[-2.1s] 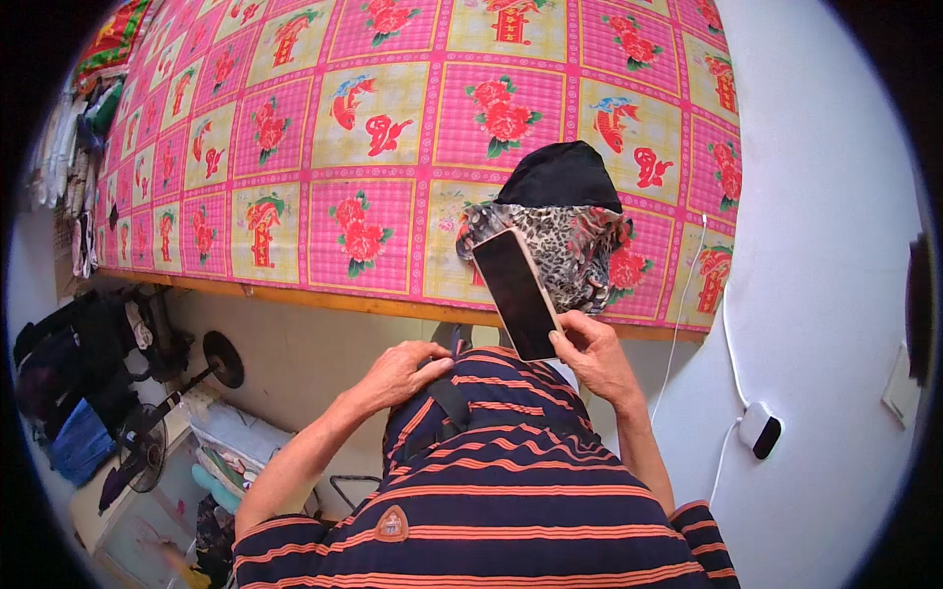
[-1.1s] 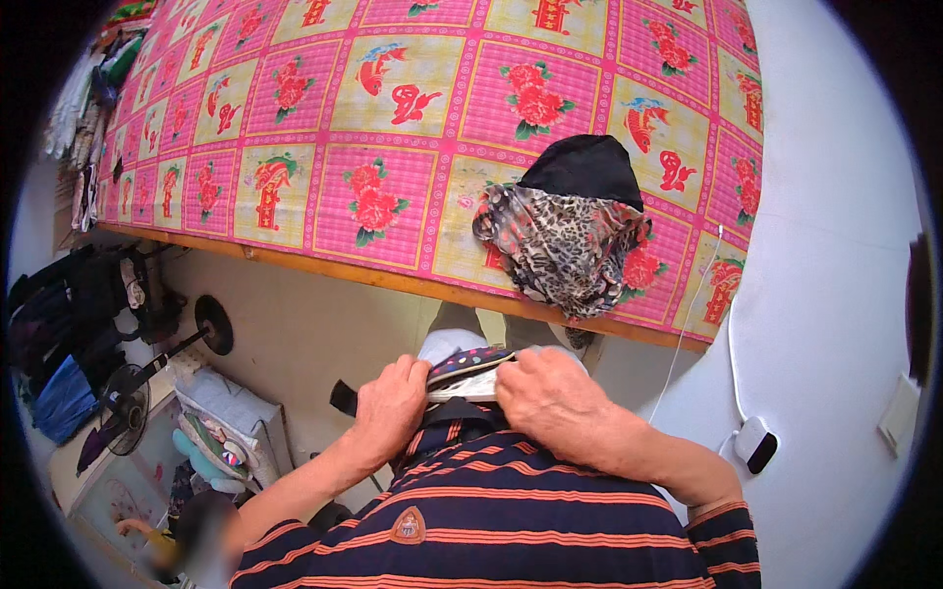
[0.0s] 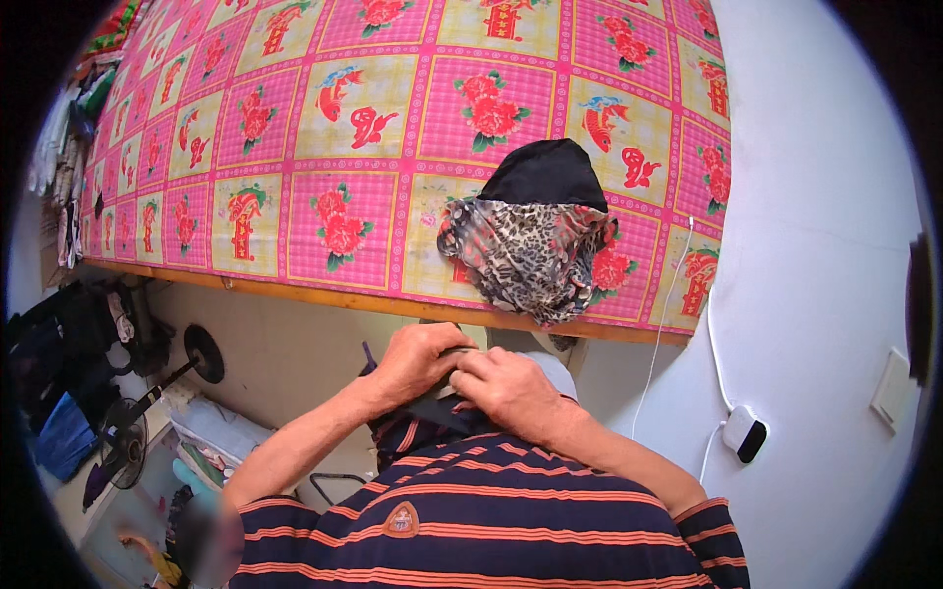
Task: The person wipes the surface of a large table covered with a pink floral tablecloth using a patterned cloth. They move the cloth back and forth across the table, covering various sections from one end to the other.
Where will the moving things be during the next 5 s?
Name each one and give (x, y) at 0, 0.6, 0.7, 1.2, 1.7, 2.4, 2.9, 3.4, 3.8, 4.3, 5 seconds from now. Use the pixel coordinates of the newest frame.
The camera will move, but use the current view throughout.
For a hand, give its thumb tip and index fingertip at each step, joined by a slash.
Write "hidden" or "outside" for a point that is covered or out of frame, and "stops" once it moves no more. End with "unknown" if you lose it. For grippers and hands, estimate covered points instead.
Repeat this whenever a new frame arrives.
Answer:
black and leopard-print cloth: (532, 228) (532, 228) (532, 228) (532, 228) (532, 228) (532, 228) (529, 230) (571, 206) (622, 184) (657, 190) (668, 258)
left hand: (466, 356)/(469, 344) (404, 407)/(391, 387) (394, 434)/(378, 427) (362, 444)/(364, 441) (379, 434)/(369, 423) (339, 424)/(337, 415) (375, 242)/(370, 220) (472, 192)/(460, 161) (468, 193)/(456, 161) (463, 190)/(453, 160) (462, 184)/(450, 156)
right hand: (467, 398)/(468, 386) (477, 378)/(472, 348) (439, 400)/(424, 377) (379, 443)/(381, 434) (384, 425)/(383, 426) (482, 367)/(491, 362) (499, 266)/(519, 230) (537, 233)/(558, 207) (583, 200)/(610, 185) (650, 212)/(664, 194) (654, 282)/(671, 271)

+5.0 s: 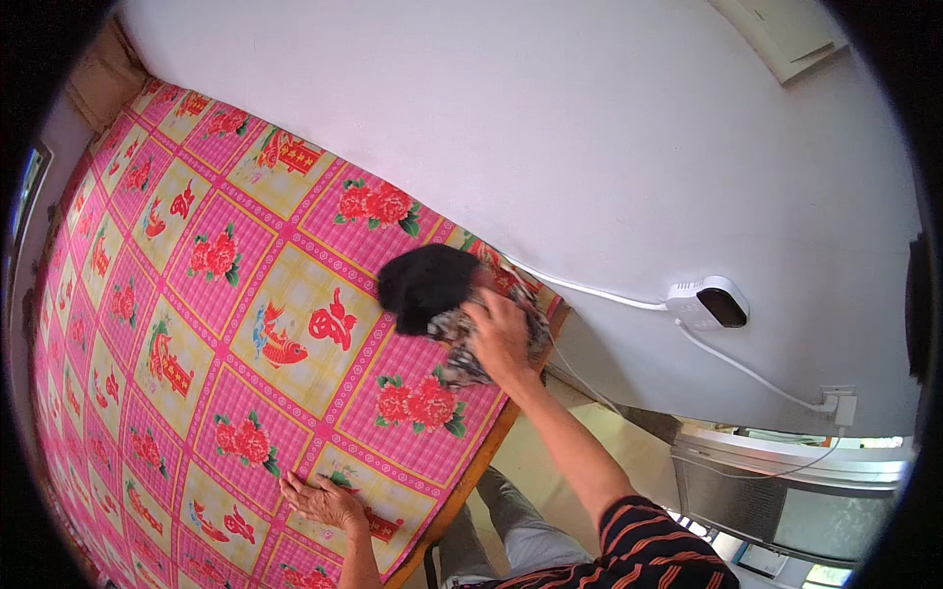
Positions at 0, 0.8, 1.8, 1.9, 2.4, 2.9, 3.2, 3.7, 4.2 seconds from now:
black and leopard-print cloth: (457, 306) (443, 352) (362, 358) (373, 288) (341, 411) (414, 434) (458, 343) (369, 435) (346, 522)
left hand: (314, 475)/(286, 472) (318, 477)/(289, 474) (331, 476)/(298, 475) (335, 475)/(301, 473) (335, 475)/(301, 475) (328, 471)/(295, 471) (327, 463)/(294, 462) (266, 566)/(260, 548) (382, 522)/(335, 514)
right hand: (481, 329)/(473, 307) (428, 397)/(414, 357) (382, 370)/(343, 344) (373, 296)/(357, 253) (366, 420)/(324, 410) (449, 444)/(409, 431) (447, 374)/(445, 331) (368, 467)/(343, 435) (324, 555)/(276, 538)

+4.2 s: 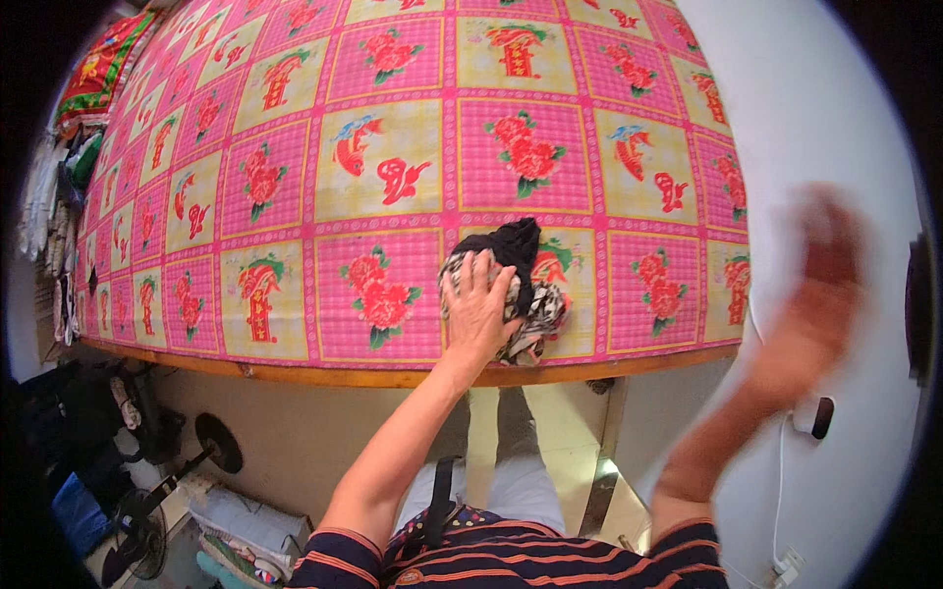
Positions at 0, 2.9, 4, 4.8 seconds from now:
black and leopard-print cloth: (504, 289) (386, 304) (598, 321) (697, 345)
left hand: (523, 323)/(516, 272) (394, 294)/(388, 258) (527, 301)/(526, 271) (516, 295)/(510, 263)
right hand: (731, 264)/(755, 219) (852, 342)/(859, 254) (565, 352)/(597, 347) (709, 346)/(726, 364)

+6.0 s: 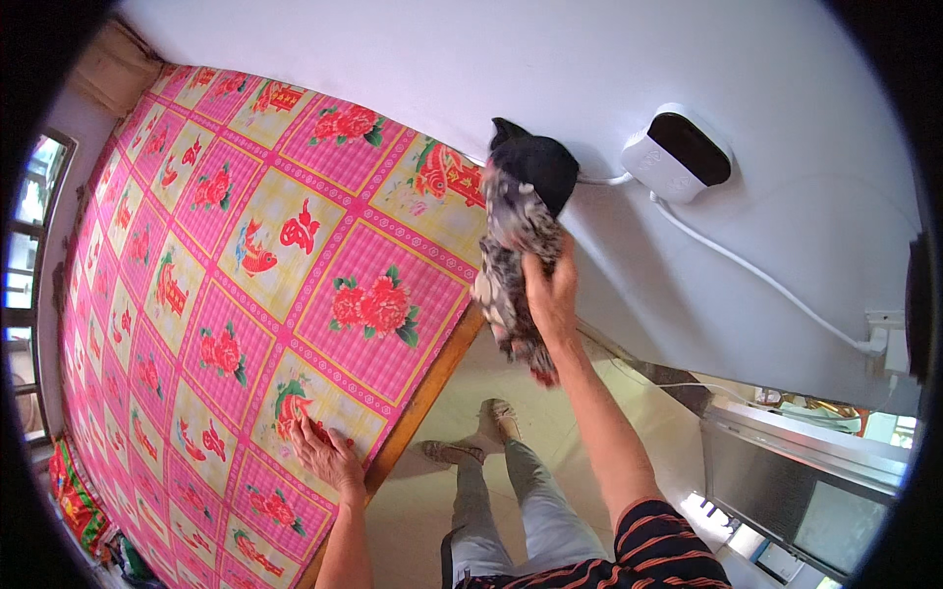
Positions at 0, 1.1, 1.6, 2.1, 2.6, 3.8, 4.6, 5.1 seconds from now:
black and leopard-print cloth: (522, 240) (441, 346) (332, 266) (402, 196) (353, 329) (442, 380) (435, 405) (396, 432)
left hand: (327, 431)/(301, 417) (335, 432)/(305, 418) (340, 433)/(309, 420) (346, 435)/(315, 421) (346, 436)/(312, 422) (313, 483)/(288, 475) (311, 492)/(286, 484) (318, 490)/(292, 481)
right hand: (523, 249)/(535, 230) (463, 342)/(449, 318) (329, 228)/(317, 187) (393, 216)/(379, 165) (380, 347)/(339, 341) (448, 374)/(452, 341) (426, 414)/(469, 382) (394, 439)/(404, 401)

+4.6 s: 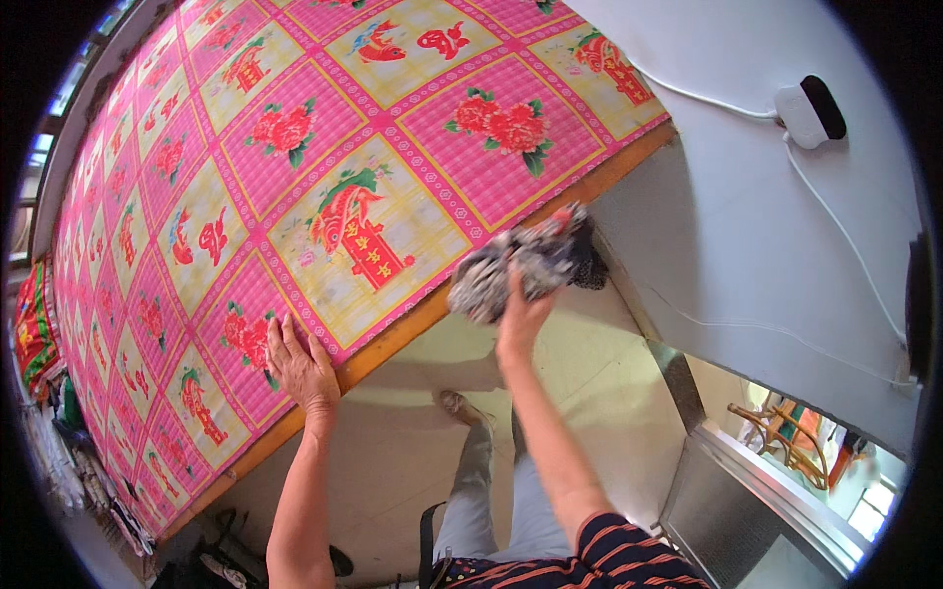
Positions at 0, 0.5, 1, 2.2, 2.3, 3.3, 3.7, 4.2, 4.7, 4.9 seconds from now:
black and leopard-print cloth: (519, 265) (482, 264) (356, 280) (389, 273) (391, 283) (347, 364) (274, 424) (363, 310) (271, 280) (338, 222)
left hand: (310, 336)/(283, 315) (320, 334)/(292, 314) (334, 334)/(302, 315) (427, 312)/(381, 269) (421, 329)/(382, 286) (384, 378)/(358, 354) (299, 443)/(275, 433) (371, 334)/(353, 296) (268, 279)/(246, 280) (371, 232)/(351, 207)
right hand: (513, 265)/(558, 258) (470, 277)/(517, 222) (387, 259)/(351, 226) (472, 181)/(485, 147) (474, 181)/(486, 147) (476, 175)/(487, 141) (482, 172)/(493, 140) (474, 178)/(486, 146) (480, 185)/(493, 151) (468, 188)/(482, 151)

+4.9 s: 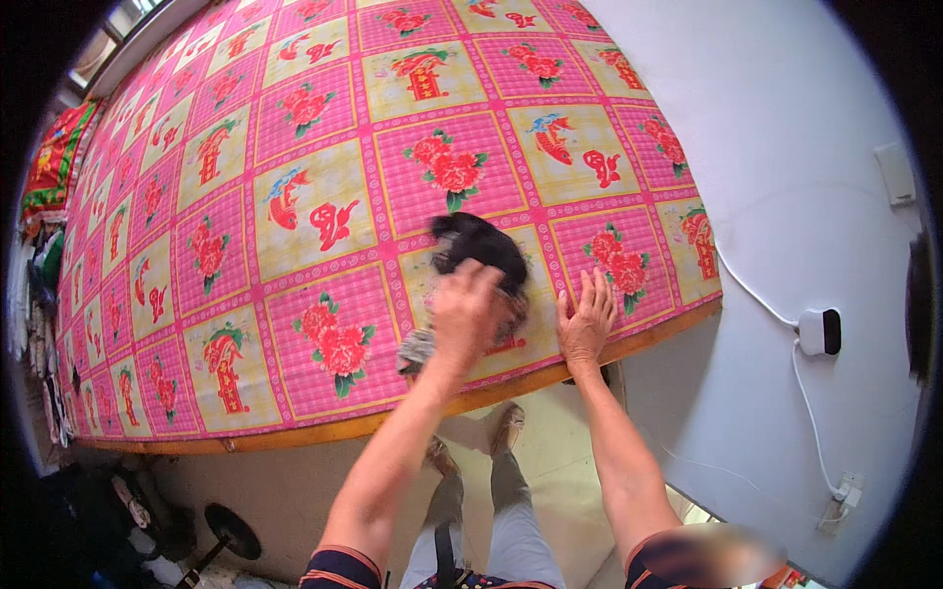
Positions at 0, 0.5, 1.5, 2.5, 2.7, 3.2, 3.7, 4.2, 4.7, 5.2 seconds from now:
black and leopard-print cloth: (471, 280) (422, 248) (491, 265) (679, 295) (671, 292) (677, 303) (680, 294) (586, 298) (462, 320) (410, 315)
left hand: (494, 301)/(491, 275) (446, 261)/(427, 231) unknown

